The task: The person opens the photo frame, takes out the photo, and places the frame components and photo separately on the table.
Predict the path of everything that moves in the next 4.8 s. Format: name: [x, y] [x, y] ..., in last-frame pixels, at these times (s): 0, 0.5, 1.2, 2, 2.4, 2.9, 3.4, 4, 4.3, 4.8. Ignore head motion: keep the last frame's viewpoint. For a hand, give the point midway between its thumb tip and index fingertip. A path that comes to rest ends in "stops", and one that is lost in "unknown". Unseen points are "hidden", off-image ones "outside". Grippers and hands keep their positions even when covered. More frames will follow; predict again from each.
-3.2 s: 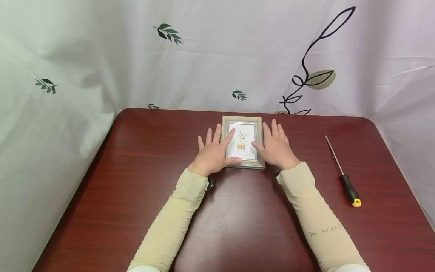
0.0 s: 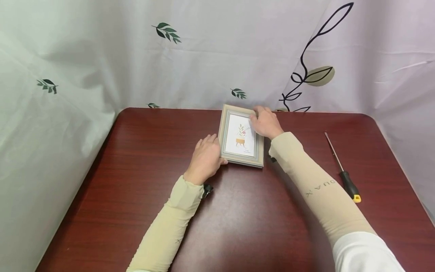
photo frame: [242, 135] [242, 134] [242, 134] [242, 133] [243, 132] [242, 133] [244, 133] [246, 131] [247, 129] [248, 127]
left hand: [220, 151] [221, 151] [221, 152] [222, 147] [224, 146] [226, 148] [231, 149] stops

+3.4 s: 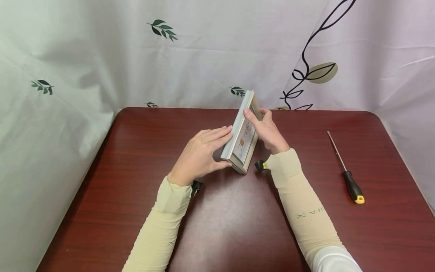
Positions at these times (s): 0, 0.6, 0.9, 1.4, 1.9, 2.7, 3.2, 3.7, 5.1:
photo frame: [243, 133] [245, 131] [246, 129] [247, 127] [249, 124] [251, 124] [249, 125] [246, 126] [244, 127]
right hand: [252, 109] [255, 107] [256, 104] [257, 103] [260, 101] [257, 98] [257, 97] [257, 98] [265, 102]

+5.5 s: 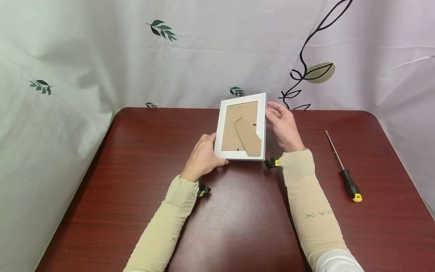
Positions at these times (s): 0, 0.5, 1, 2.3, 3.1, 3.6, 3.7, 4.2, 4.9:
photo frame: [242, 128] [241, 130] [240, 134] [241, 140] stops
left hand: [220, 150] [221, 153] [221, 157] [222, 162] [222, 163] [220, 136] [221, 132] [224, 122] [226, 128]
right hand: [265, 106] [261, 113] [258, 121] [259, 130] [259, 131] [260, 133] [259, 136] [247, 160] [252, 165]

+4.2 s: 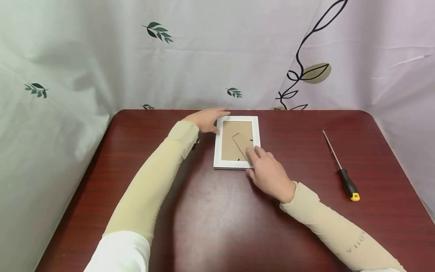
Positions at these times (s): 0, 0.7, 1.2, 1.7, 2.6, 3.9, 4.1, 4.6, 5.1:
left hand: [221, 123] [224, 129] [223, 129] [219, 134] [215, 139] [218, 149] [218, 152] [220, 157] [222, 160]
right hand: [245, 161] [250, 166] [249, 165] [247, 164] [245, 157] [249, 152] [250, 154] [250, 149] [250, 147]

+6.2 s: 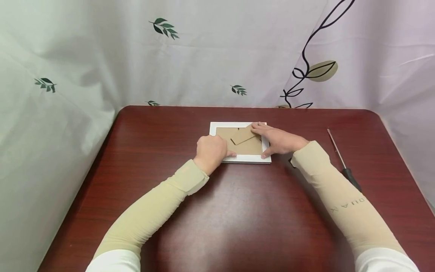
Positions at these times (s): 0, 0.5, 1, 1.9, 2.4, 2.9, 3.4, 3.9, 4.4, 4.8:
screwdriver with black and yellow handle: [345, 168] [345, 168] [345, 168] [338, 163] [321, 158] [290, 156] [263, 157] [254, 157] [250, 155] [250, 154]
left hand: [224, 157] [226, 137] [223, 140] stops
right hand: [255, 143] [304, 145] [347, 174] [352, 174] [333, 166] [301, 166] [274, 168] [270, 171] stops

